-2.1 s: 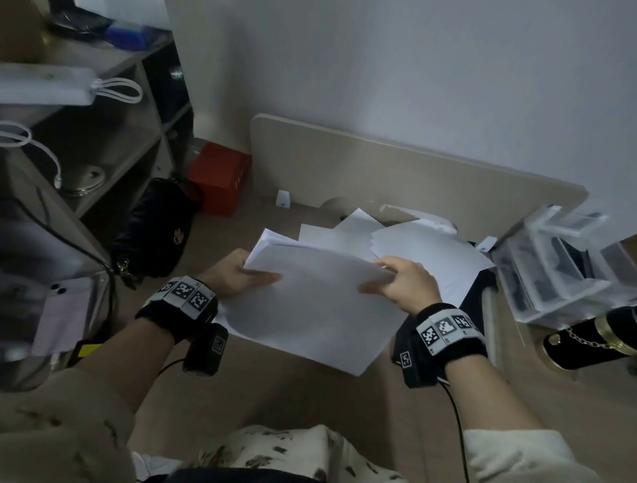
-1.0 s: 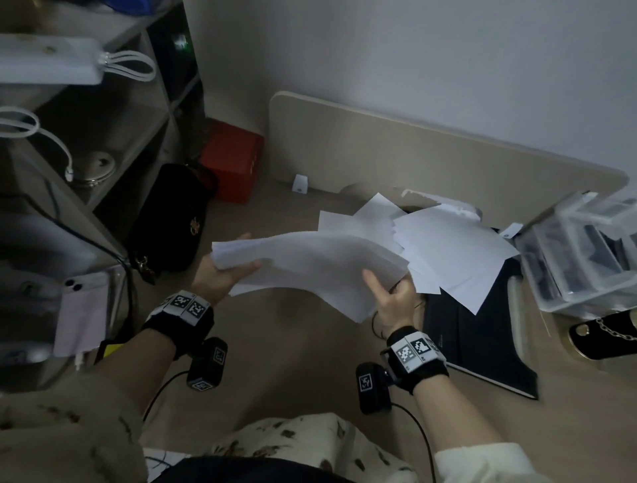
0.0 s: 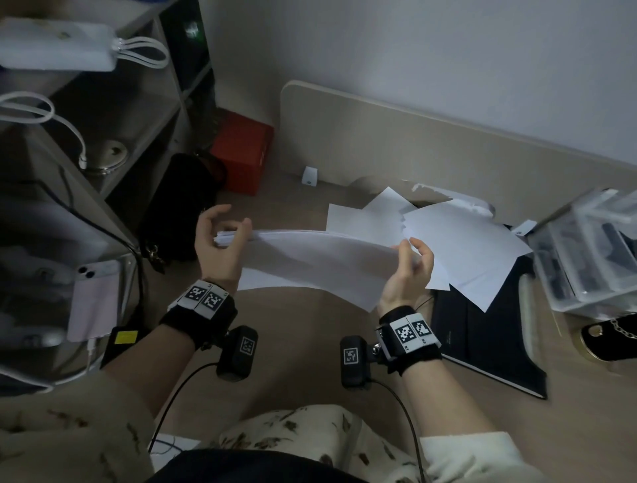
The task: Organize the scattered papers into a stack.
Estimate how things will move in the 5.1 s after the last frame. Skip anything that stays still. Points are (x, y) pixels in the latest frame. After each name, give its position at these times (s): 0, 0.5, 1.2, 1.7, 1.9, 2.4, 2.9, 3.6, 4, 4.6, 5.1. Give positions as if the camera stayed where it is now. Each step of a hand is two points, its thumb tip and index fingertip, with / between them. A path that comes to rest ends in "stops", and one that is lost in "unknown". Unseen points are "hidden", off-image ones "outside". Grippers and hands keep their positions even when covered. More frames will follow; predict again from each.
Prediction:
left hand: (246, 219)/(229, 207) (245, 220)/(232, 209) (247, 222)/(236, 210) (249, 224)/(230, 210) (247, 222)/(227, 210) (241, 222)/(231, 210) (256, 254)/(236, 218) (270, 267)/(266, 252) (270, 264)/(265, 255) (275, 269)/(266, 248) (276, 273)/(264, 247)
right hand: (405, 243)/(409, 239) (403, 247)/(410, 241) (398, 248)/(395, 246) (392, 246)/(401, 245) (395, 244)/(399, 246) (401, 246)/(396, 245) (380, 253)/(395, 247) (372, 279)/(375, 268) (373, 277)/(374, 269) (373, 282)/(375, 271) (369, 287)/(376, 273)

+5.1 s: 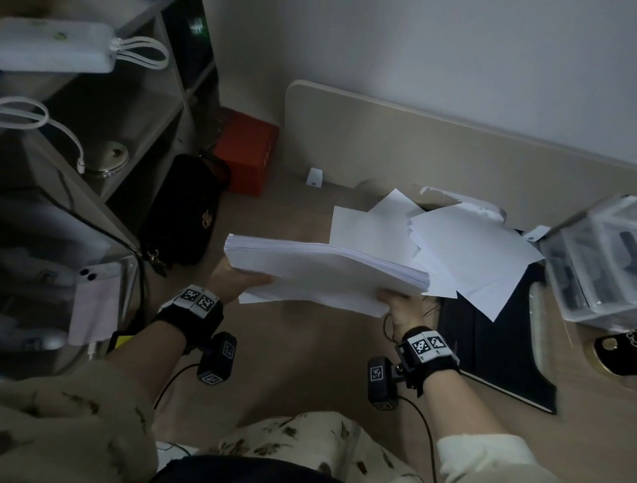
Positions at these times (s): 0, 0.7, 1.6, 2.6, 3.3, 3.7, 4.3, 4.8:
thick stack of white paper: (321, 274) (358, 254) (394, 259) (363, 270) (374, 280) (372, 280) (372, 279) (360, 273)
left hand: (277, 280)/(266, 253) (311, 230)/(285, 243) (387, 213)/(375, 153) (338, 267)/(332, 252) (327, 207)/(335, 224) (329, 208)/(327, 226) (330, 205)/(317, 238) (325, 213)/(328, 221)
right hand: (374, 295)/(380, 281) (414, 274)/(436, 253) (414, 274)/(419, 286) (389, 287)/(396, 280) (461, 240)/(448, 280) (446, 237)/(441, 280) (409, 262)/(415, 250) (374, 303)/(379, 298)

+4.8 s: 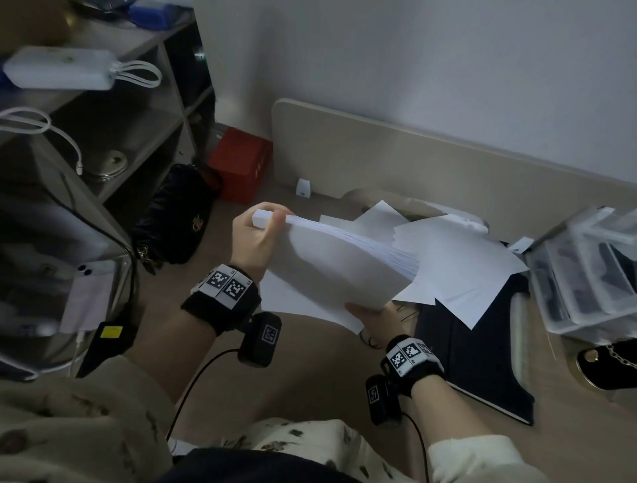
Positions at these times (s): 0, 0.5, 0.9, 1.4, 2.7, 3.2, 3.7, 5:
thick stack of white paper: (326, 271) (325, 268) (326, 266) (327, 267) (319, 262) (327, 256) (342, 282) (312, 286)
few loose white sheets: (375, 225) (375, 225) (375, 225) (375, 225) (375, 225) (375, 225) (375, 225) (389, 227)
left hand: (282, 209)/(290, 219) (300, 286)/(294, 256) (299, 292)/(292, 265) (302, 292)/(293, 285) (279, 295)/(277, 273) (304, 278)/(295, 270) (320, 291)/(317, 288) (292, 293)/(286, 291)
right hand: (346, 303)/(353, 299) (346, 307)/(354, 300) (343, 307)/(352, 303) (342, 304)/(348, 305) (338, 294)/(346, 286) (343, 289)/(354, 286) (365, 298)/(371, 289) (394, 276)/(391, 282)

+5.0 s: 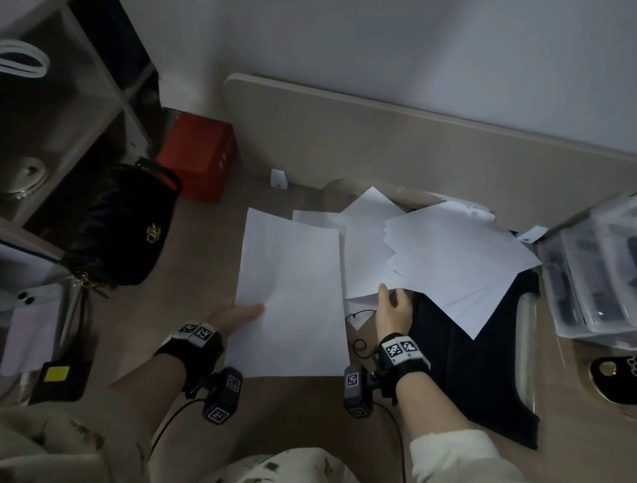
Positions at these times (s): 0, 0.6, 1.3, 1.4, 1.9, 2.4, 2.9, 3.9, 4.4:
thick stack of white paper: (290, 299) (289, 300) (273, 311) (272, 317) (276, 334) (277, 321) (282, 338) (276, 319) (267, 325)
few loose white sheets: (366, 249) (364, 249) (372, 299) (374, 313) (372, 328) (365, 292) (355, 287) (305, 341) (318, 341)
left hand: (265, 311)/(261, 306) (263, 311)/(260, 307) (247, 324)/(245, 324) (244, 331)/(242, 331) (247, 341)/(243, 341) (247, 327)/(241, 323) (260, 322)/(253, 320) (261, 306)/(253, 309) (266, 308)/(262, 312)
right hand: (382, 285)/(380, 290) (380, 283)/(382, 293) (396, 328)/(397, 346) (387, 342)/(387, 361) (379, 340)/(386, 365) (365, 309)/(362, 314) (415, 252)/(417, 290) (370, 308)/(372, 321) (361, 312)/(380, 294)

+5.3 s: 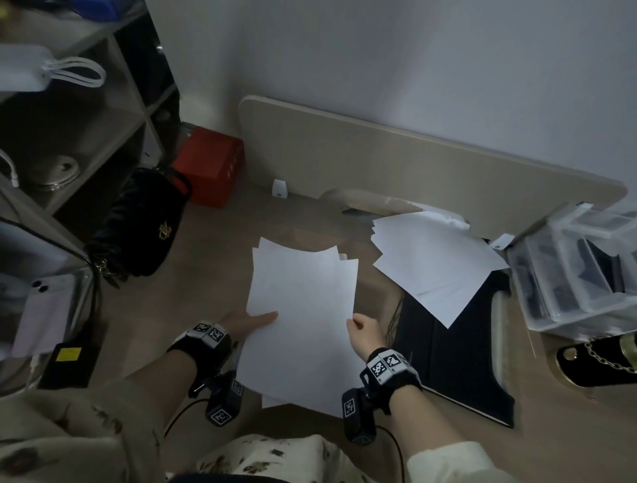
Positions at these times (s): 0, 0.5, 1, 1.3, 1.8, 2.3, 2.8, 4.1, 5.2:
thick stack of white paper: (297, 327) (304, 322) (314, 310) (314, 312) (307, 315) (287, 310) (277, 337) (313, 316) (313, 320)
few loose white sheets: (304, 329) (311, 325) (320, 314) (319, 315) (312, 319) (292, 313) hidden hidden hidden
fanned bunch of white sheets: (437, 261) (437, 261) (440, 239) (442, 233) (444, 262) (437, 285) (341, 285) (332, 295) (319, 322)
single white sheet: hidden hidden hidden hidden (490, 256) (490, 256) (490, 256) (438, 264) (412, 258)
left hand: (283, 311)/(269, 319) (276, 313)/(270, 312) (286, 303)/(280, 303) (286, 302)/(281, 302) (281, 307)/(273, 306) (259, 308)/(253, 309) (278, 301)/(266, 309) (286, 310)/(271, 308) (283, 314)/(266, 309)
right hand: (352, 324)/(355, 331) (364, 312)/(364, 301) (428, 275)/(453, 300) (427, 274)/(459, 291) (440, 317)/(458, 314) (444, 330)/(440, 328) (380, 325)/(380, 318) (437, 313)/(447, 327) (423, 318)/(420, 315)

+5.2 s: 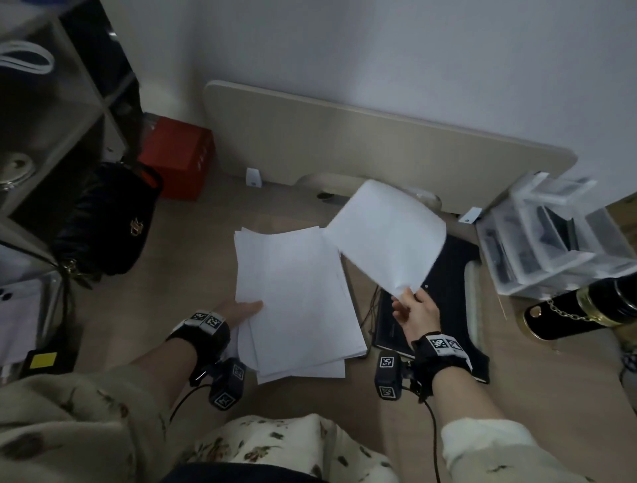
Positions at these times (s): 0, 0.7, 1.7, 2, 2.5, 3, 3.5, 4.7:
thick stack of white paper: (297, 304) (293, 311) (294, 299) (312, 278) (306, 250) (298, 258) stops
single white sheet: (388, 236) (296, 311) hidden hidden hidden hidden hidden hidden
left hand: (267, 300)/(250, 298) (264, 286)/(252, 291) (269, 288)/(264, 287) (281, 275)/(275, 272) (267, 269)/(262, 256) (260, 212)/(226, 191) (239, 181)/(241, 200) (243, 180)/(226, 180)
right hand: (402, 291)/(399, 289) (346, 326)/(367, 345) (341, 289)/(354, 284) (347, 271)/(354, 266) (341, 263)/(350, 253) (340, 234)/(355, 221) (375, 198)/(364, 216) (375, 206)/(382, 206)

